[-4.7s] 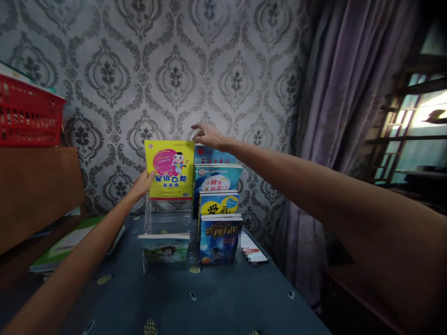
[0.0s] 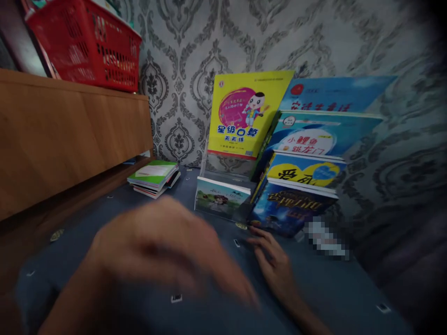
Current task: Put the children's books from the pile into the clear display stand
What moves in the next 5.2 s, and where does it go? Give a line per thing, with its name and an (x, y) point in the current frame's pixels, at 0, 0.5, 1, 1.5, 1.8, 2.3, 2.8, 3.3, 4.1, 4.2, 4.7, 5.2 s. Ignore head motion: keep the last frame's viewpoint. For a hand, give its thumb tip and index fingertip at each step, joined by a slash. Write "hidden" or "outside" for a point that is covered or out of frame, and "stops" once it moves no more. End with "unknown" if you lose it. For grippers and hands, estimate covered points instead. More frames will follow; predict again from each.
green picture puzzle book: (153, 171) (154, 172) (155, 176) (153, 200) (171, 234) (223, 287) (247, 301) (267, 311) (275, 317) (275, 316) (271, 313) (272, 325)
left hand: (180, 283)/(189, 265) (156, 178)/(152, 175) (148, 188)/(154, 180) (161, 216)/(168, 201) (191, 253)/(190, 261) (229, 262)/(224, 247) (209, 276)/(205, 262) (264, 296)/(260, 281) (257, 298)/(251, 286) (258, 298)/(250, 284) (258, 296)/(247, 273) (258, 306)/(248, 278)
right hand: (255, 244)/(245, 243) (254, 244)/(243, 243) (252, 244)/(242, 245) (250, 246)/(240, 247) (249, 248)/(239, 247) (268, 247)/(260, 243) (276, 268)/(268, 266) (261, 290)/(247, 270) (294, 287)/(280, 277) (299, 283)/(286, 276) (312, 281)/(298, 274) (323, 331)/(303, 295)

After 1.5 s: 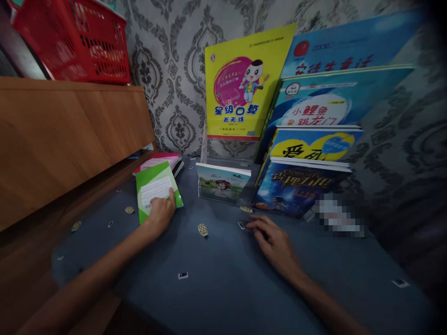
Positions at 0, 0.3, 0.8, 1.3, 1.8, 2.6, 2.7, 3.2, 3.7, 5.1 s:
green picture puzzle book: (157, 191) (176, 221) (229, 266) (255, 278) (274, 287) (281, 291) (281, 290) (278, 288) (279, 298) (230, 259)
left hand: (165, 205)/(171, 191) (195, 237)/(195, 244) (232, 243)/(227, 230) (214, 256)/(211, 244) (267, 272)/(265, 259) (261, 275)/(256, 264) (262, 275)/(255, 263) (262, 273)/(251, 253) (262, 281)/(252, 257) (264, 253)/(256, 246)
right hand: (254, 228)/(244, 229) (253, 229)/(243, 230) (273, 228)/(265, 224) (281, 247)/(273, 246) (265, 267)/(251, 250) (300, 265)/(286, 256) (306, 261)/(293, 254) (319, 258)/(305, 252) (329, 303)/(310, 272) outside

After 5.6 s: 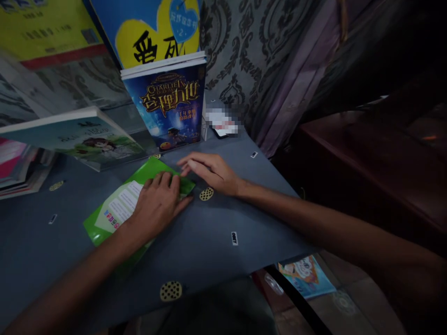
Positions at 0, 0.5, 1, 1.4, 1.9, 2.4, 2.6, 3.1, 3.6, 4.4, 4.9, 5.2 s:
green picture puzzle book: (134, 209) (138, 209) (138, 209) (137, 209) (130, 220) (137, 214) (143, 204) (144, 202) (146, 207) (145, 207) (140, 207) (139, 210)
left hand: (189, 195)/(178, 183) (185, 193)/(178, 187) (184, 189)/(180, 188) (186, 193)/(181, 186) (155, 201)/(156, 186) (163, 199)/(154, 185) (167, 188)/(157, 180) (168, 253)/(173, 230) (167, 243)/(173, 232) (168, 246)/(176, 232) (140, 219)/(148, 208) (126, 204)/(126, 189)
right hand: (188, 163)/(180, 172) (187, 163)/(180, 174) (187, 159)/(180, 173) (189, 168)/(188, 183) (181, 191)/(188, 197) (174, 178)/(175, 183) (172, 172)/(167, 169) (170, 171)/(163, 163) (171, 205)/(164, 210) (170, 225)/(178, 235) (169, 263)/(184, 255) (166, 267)/(172, 255)

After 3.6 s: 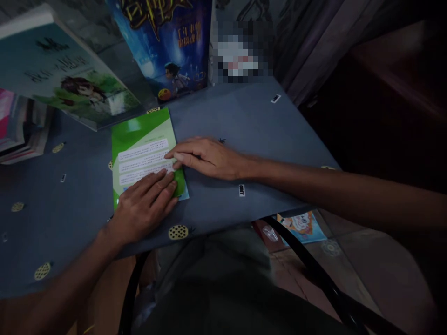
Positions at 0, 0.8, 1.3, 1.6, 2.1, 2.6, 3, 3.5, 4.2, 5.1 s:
green picture puzzle book: (147, 161) (146, 161) (142, 162) (141, 166) (157, 164) (163, 181) (168, 189) (125, 96) (158, 135) (166, 146)
left hand: (173, 196)/(179, 186) (174, 199)/(181, 185) (144, 175)/(151, 164) (129, 162)/(126, 148) (131, 169)/(133, 155) (112, 196)/(145, 188) (131, 198)/(155, 191) (70, 110)/(96, 109) (99, 118)/(129, 123) (141, 141)/(141, 129)
right hand: (173, 156)/(167, 165) (173, 175)/(183, 187) (175, 211)/(191, 205) (173, 214)/(179, 205) (158, 134)/(152, 126) (172, 158)/(162, 139) (177, 162)/(165, 145) (202, 86)/(169, 129) (179, 119)/(175, 128) (177, 139)/(181, 126)

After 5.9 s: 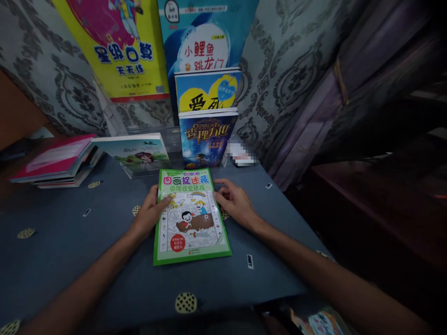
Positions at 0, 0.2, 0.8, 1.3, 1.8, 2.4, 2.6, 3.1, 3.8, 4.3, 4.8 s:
green picture puzzle book: (189, 214) (189, 215) (179, 212) (163, 218) (167, 216) (164, 221) (165, 224) (172, 214) (175, 214) (169, 218) (169, 218)
left hand: (177, 194)/(169, 186) (178, 197)/(165, 181) (172, 199)/(167, 182) (204, 216)/(198, 204) (203, 210)/(196, 210) (172, 216)/(171, 205) (167, 224)/(165, 208) (178, 259)/(182, 224) (186, 254)/(194, 238) (184, 263)/(193, 240) (156, 210)/(153, 194)
right hand: (211, 192)/(210, 184) (203, 200)/(196, 193) (200, 188)/(195, 181) (209, 185)/(199, 183) (212, 180)/(201, 180) (203, 202)/(203, 205) (200, 200)/(200, 200) (194, 192)/(187, 184) (195, 197)/(187, 194) (197, 263)/(194, 262) (170, 220)/(174, 198)

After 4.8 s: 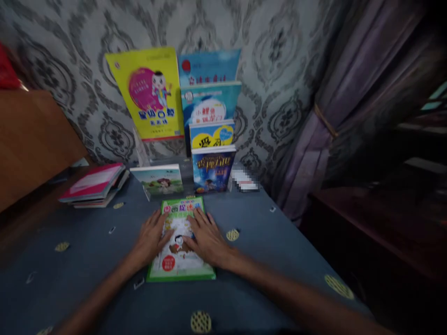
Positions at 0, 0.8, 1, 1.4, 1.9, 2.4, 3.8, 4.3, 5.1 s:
green picture puzzle book: (182, 237) (182, 244) (176, 244) (162, 242) (107, 133) (120, 62) (152, 110) (149, 112) (154, 126)
left hand: (170, 230)/(168, 215) (160, 232)/(167, 223) (152, 237)/(161, 220) (128, 230)/(145, 210) (46, 129)/(76, 115) (76, 70)/(85, 66) unknown
right hand: (183, 238)/(186, 218) (198, 231)/(204, 211) unknown

